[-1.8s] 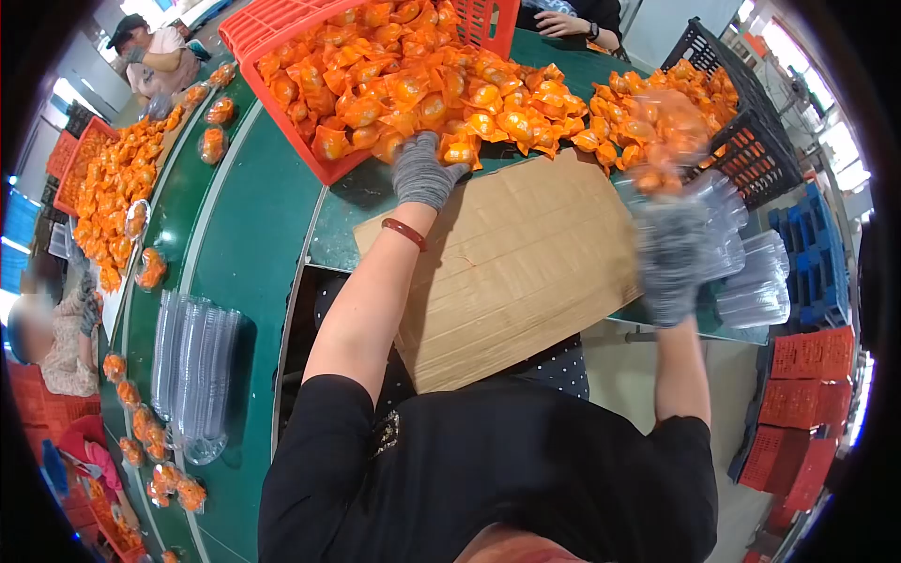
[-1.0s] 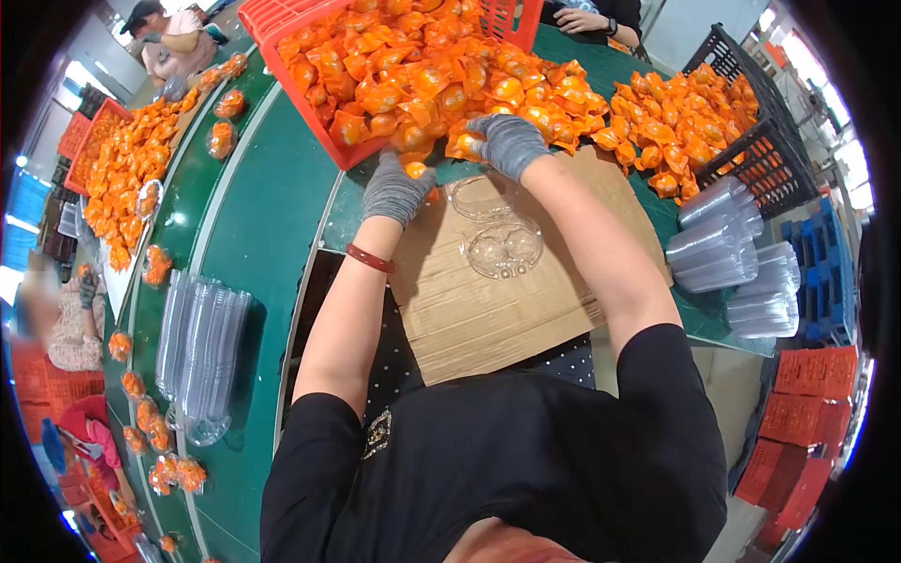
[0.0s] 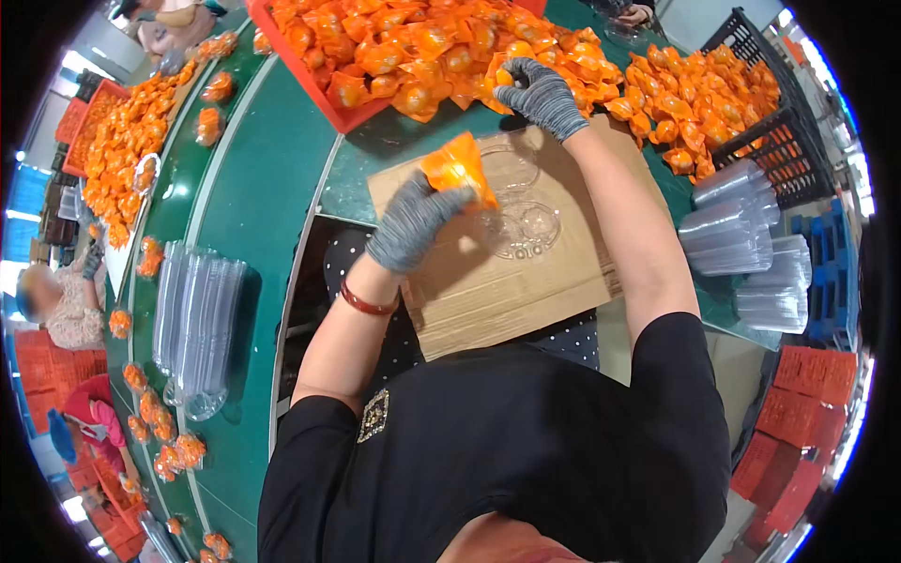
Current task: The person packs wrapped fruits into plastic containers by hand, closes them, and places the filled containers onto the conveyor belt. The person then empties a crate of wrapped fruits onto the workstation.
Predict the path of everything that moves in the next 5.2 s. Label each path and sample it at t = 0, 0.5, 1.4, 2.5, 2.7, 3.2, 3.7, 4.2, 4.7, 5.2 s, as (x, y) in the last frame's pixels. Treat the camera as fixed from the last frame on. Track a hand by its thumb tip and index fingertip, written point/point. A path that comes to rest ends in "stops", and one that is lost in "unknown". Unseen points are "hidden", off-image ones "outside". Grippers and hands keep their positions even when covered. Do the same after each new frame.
clear plastic clamshell container: (514, 204) (514, 178) (509, 155) (484, 167) (487, 158) (486, 159) (511, 161) (556, 185) (538, 167) (508, 151)
orange-wrapped fruit: (458, 169) (508, 184) (491, 165) (473, 153) (485, 150) (484, 167) (491, 171) (531, 197) (514, 171) (490, 157)
orange-wrapped fruit: hidden (554, 89) (608, 94) (511, 130) (501, 157) (504, 168) (513, 167) (532, 167) (528, 167) (509, 152)
orange-wrapped fruit: (503, 82) (517, 73) (570, 143) stops
left hand: (472, 196)/(471, 167) (502, 219)/(499, 173) (486, 193)/(482, 148) (475, 176)/(458, 141) (484, 178)/(464, 144) (457, 161)/(433, 127) (491, 191)/(495, 156) (501, 201)/(510, 177) (495, 196)/(490, 163) (487, 185)/(477, 163)
right hand: (493, 93)/(506, 73) (517, 72)/(514, 70) (584, 88)/(617, 92) (499, 151)/(516, 115) (488, 171)/(499, 128) (503, 187)/(512, 149) (501, 191)/(510, 155) (511, 182)/(528, 176) (518, 191)/(530, 168) (505, 182)/(516, 158)

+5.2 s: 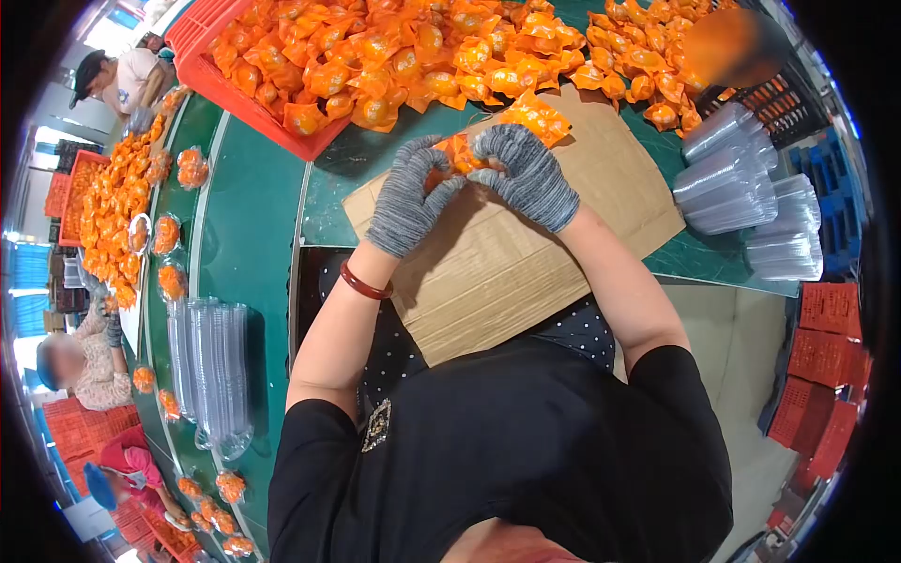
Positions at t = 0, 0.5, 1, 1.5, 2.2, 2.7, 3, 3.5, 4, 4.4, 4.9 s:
clear plastic clamshell container: (455, 158) (445, 152) (237, 219) (142, 273) stops
red plastic crate: (289, 59) (289, 59) (289, 59) (289, 59) outside outside outside outside outside (290, 1) outside
orange-wrapped fruit: (441, 166) (436, 153) (235, 235) (142, 275) hidden hidden hidden hidden hidden hidden hidden
orange-wrapped fruit: (466, 152) (458, 143) (231, 201) (156, 247) hidden hidden hidden hidden hidden hidden hidden
orange-wrapped fruit: hidden hidden hidden hidden hidden hidden hidden (481, 301) (481, 301) (481, 301) (460, 166)
left hand: (457, 187)/(441, 167) (451, 183)/(444, 160) (240, 208)/(249, 192) (226, 157)/(260, 161) (291, 116)/(298, 108) (297, 128)/(305, 118) (319, 126)/(308, 115) (369, 145)/(354, 131) (480, 267)/(480, 257) (462, 230)/(466, 216) (472, 177)/(441, 103)
right hand: (475, 180)/(481, 152) (463, 177)/(466, 156) (465, 170)/(461, 152) outside outside outside outside outside outside outside outside

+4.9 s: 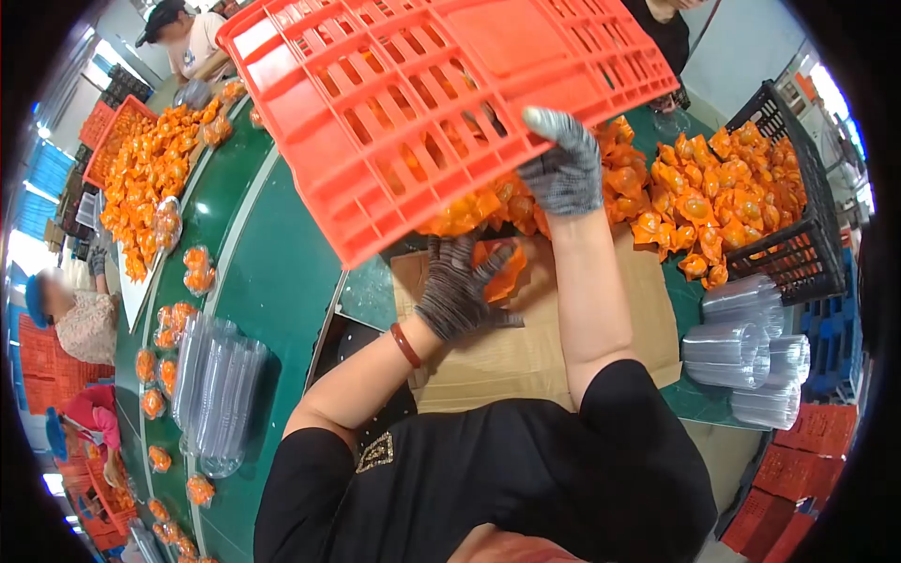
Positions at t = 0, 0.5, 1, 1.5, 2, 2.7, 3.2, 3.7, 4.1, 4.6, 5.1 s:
red plastic crate: (436, 99) (467, 119) (471, 123) (469, 131) (477, 119) (465, 95) (467, 111) (458, 113) (428, 93) (424, 82) (396, 77)
left hand: (518, 311)/(514, 240) (503, 282)/(516, 237) (508, 274)/(520, 227) (500, 267)/(511, 220) (516, 240)/(526, 196) (523, 295)/(540, 248) (367, 233)/(376, 234) (319, 176)/(334, 159) (321, 179)/(325, 167) (309, 178)/(324, 166) (303, 179)/(314, 153)
right hand: (544, 120)/(529, 105) (571, 204)/(563, 152) (577, 221)/(574, 184) (555, 228)/(557, 211) (589, 192)/(560, 148) (582, 151)/(573, 132) (589, 157)/(588, 157) (599, 102)/(584, 107) (575, 72)/(575, 84) (560, 56)/(560, 65) (545, 26)/(559, 38)

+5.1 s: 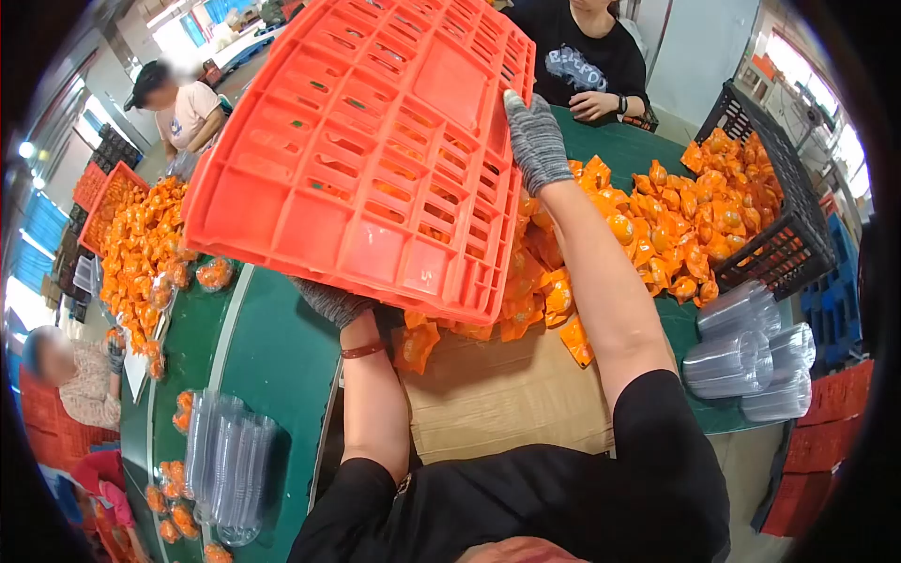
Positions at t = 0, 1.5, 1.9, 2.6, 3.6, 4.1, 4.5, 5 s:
red plastic crate: (373, 155) (300, 219) (303, 211) (298, 183) (295, 137) hidden hidden (726, 533)
right hand: (507, 86)/(522, 93) (410, 85)/(410, 65) (425, 67)/(415, 49) (417, 61)/(405, 70) unknown

